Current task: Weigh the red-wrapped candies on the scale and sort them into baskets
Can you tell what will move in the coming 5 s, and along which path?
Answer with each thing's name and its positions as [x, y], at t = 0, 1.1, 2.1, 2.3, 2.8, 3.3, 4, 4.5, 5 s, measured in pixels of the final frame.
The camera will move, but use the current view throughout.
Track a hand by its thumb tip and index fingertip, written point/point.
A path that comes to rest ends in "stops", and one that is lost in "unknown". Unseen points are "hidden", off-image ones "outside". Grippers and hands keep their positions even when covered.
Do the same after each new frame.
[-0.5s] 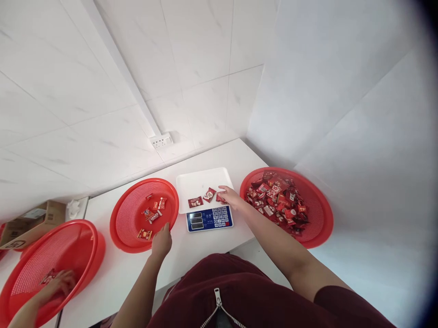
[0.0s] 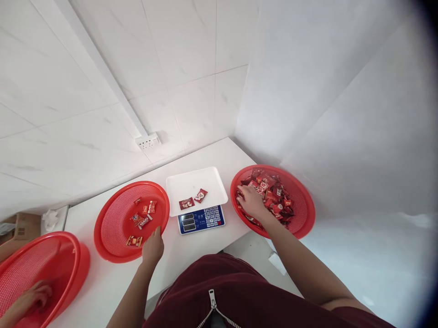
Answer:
red candy with white label: hidden hidden hidden hidden hidden [266, 197] [223, 186] [208, 195] [198, 200]
right hand: [238, 198]/[235, 188] [269, 202]/[281, 192] [273, 198]/[273, 196] [277, 198]/[277, 197] [271, 194]/[271, 195] [263, 197]/[264, 192] [221, 190]/[218, 184] [208, 198]/[206, 194] [206, 191]/[202, 190]

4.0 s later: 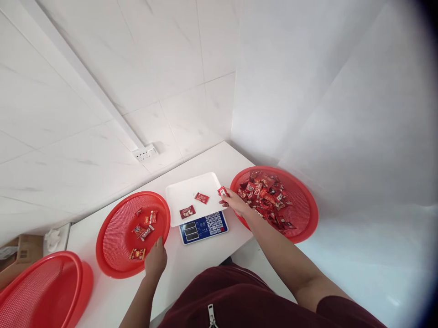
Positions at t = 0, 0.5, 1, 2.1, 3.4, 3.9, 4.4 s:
red candy with white label: [222, 191] [208, 202] [198, 208] stops
red and gold square packet: hidden hidden hidden [269, 191] [197, 191] stops
right hand: [220, 197]/[217, 190] [208, 205]/[206, 201] [206, 198]/[202, 198] [270, 190]/[266, 191] [244, 204]/[243, 197] [256, 200]/[263, 191] [257, 200]/[263, 194]

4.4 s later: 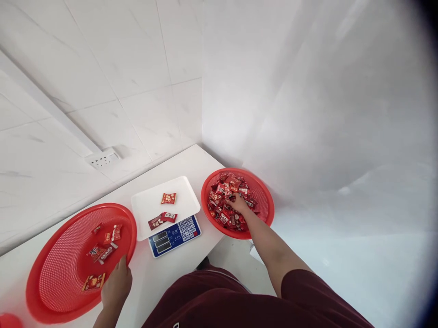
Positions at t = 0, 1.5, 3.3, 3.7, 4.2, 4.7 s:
right hand: [227, 201]/[232, 195] [234, 195]/[236, 194] [203, 198]/[201, 194] [247, 194]/[246, 191] [228, 203]/[226, 197] [229, 195]/[229, 197]

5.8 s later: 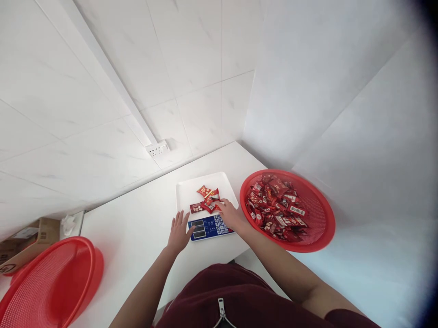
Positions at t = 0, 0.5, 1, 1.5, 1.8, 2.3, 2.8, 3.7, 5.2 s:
red plastic mesh basket: [47, 285] [47, 285] [126, 253] [133, 242] stops
dark red candy packet: [196, 208] [196, 208] [196, 208] [198, 208] [199, 208] [194, 213] [195, 210] [130, 241] [130, 241]
red and gold square packet: [204, 190] [204, 190] [204, 190] [204, 190] [204, 190] [204, 190] [204, 190] [203, 189] [135, 224]
red, orange and white packet: [213, 195] [213, 195] [213, 195] [213, 195] [213, 195] [213, 195] [213, 195] [205, 197] [151, 220]
small orange-red candy: hidden [216, 205] [216, 205] [216, 205] [216, 205] [216, 205] [213, 205] [139, 239] hidden
left hand: [193, 225]/[189, 212] [152, 245]/[142, 236] [165, 244]/[160, 243] [200, 211]/[205, 201] [195, 209]/[200, 205] [151, 223]/[148, 211] [199, 217]/[202, 219] [173, 248]/[169, 239] [185, 226]/[176, 213]
right hand: [222, 211]/[214, 203] [238, 211]/[234, 203] [246, 221]/[246, 209] [246, 221]/[246, 210] [247, 221]/[246, 210] [242, 221]/[242, 207] [213, 215]/[212, 212] [204, 202]/[200, 188] [273, 210]/[276, 203]

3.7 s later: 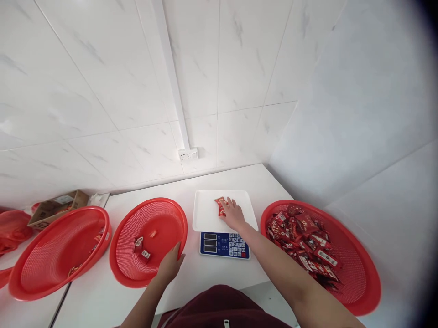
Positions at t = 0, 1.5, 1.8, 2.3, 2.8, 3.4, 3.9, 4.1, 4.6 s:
red and gold square packet: [220, 202] [151, 217] stops
red, orange and white packet: [222, 211] [167, 218] stops
small orange-red candy: hidden hidden hidden hidden [239, 235] [213, 247] [213, 255] [216, 255] [211, 208]
small orange-red candy: hidden hidden hidden hidden hidden [231, 218] [217, 212] stops
red candy with black and white label: hidden hidden hidden hidden hidden [235, 224] [218, 222] stops
left hand: [183, 253]/[180, 243] [201, 234]/[194, 218] [213, 238]/[207, 222] [203, 236]/[196, 224] [239, 238]/[238, 235] [215, 240]/[216, 244] [216, 246]/[215, 252] [220, 247]/[220, 252] [214, 211]/[213, 214]
right hand: [222, 215]/[220, 201] [297, 247]/[302, 241] [282, 238]/[295, 231] [304, 236]/[302, 230] [251, 246]/[249, 239] [237, 213]/[238, 212] [238, 210]/[236, 204] [245, 227]/[242, 219] [291, 255]/[287, 244]

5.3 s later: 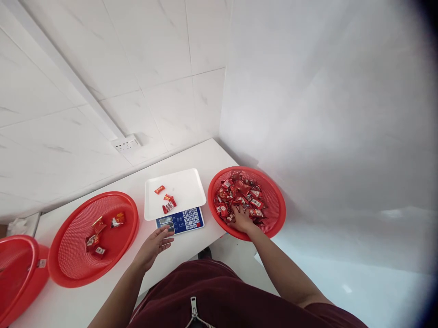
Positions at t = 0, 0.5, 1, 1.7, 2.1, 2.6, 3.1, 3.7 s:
long dark red packet: hidden hidden hidden hidden hidden [204, 228] [178, 190] [178, 190]
dark red packet with white spots: hidden hidden hidden [257, 207] [254, 201] [215, 208] [234, 208] [218, 218]
left hand: [169, 227]/[169, 227] [170, 228]/[172, 228] [166, 231]/[167, 232] [162, 236]/[165, 236] [170, 235]/[175, 234] [204, 230]/[206, 231] [182, 199]/[175, 198] [177, 212]/[176, 209]
right hand: [229, 225]/[233, 206] [229, 224]/[233, 206] [233, 220]/[233, 206] [253, 208]/[256, 205] [250, 202]/[256, 201] [213, 211]/[219, 207] [233, 213]/[237, 210] [218, 222]/[220, 218]

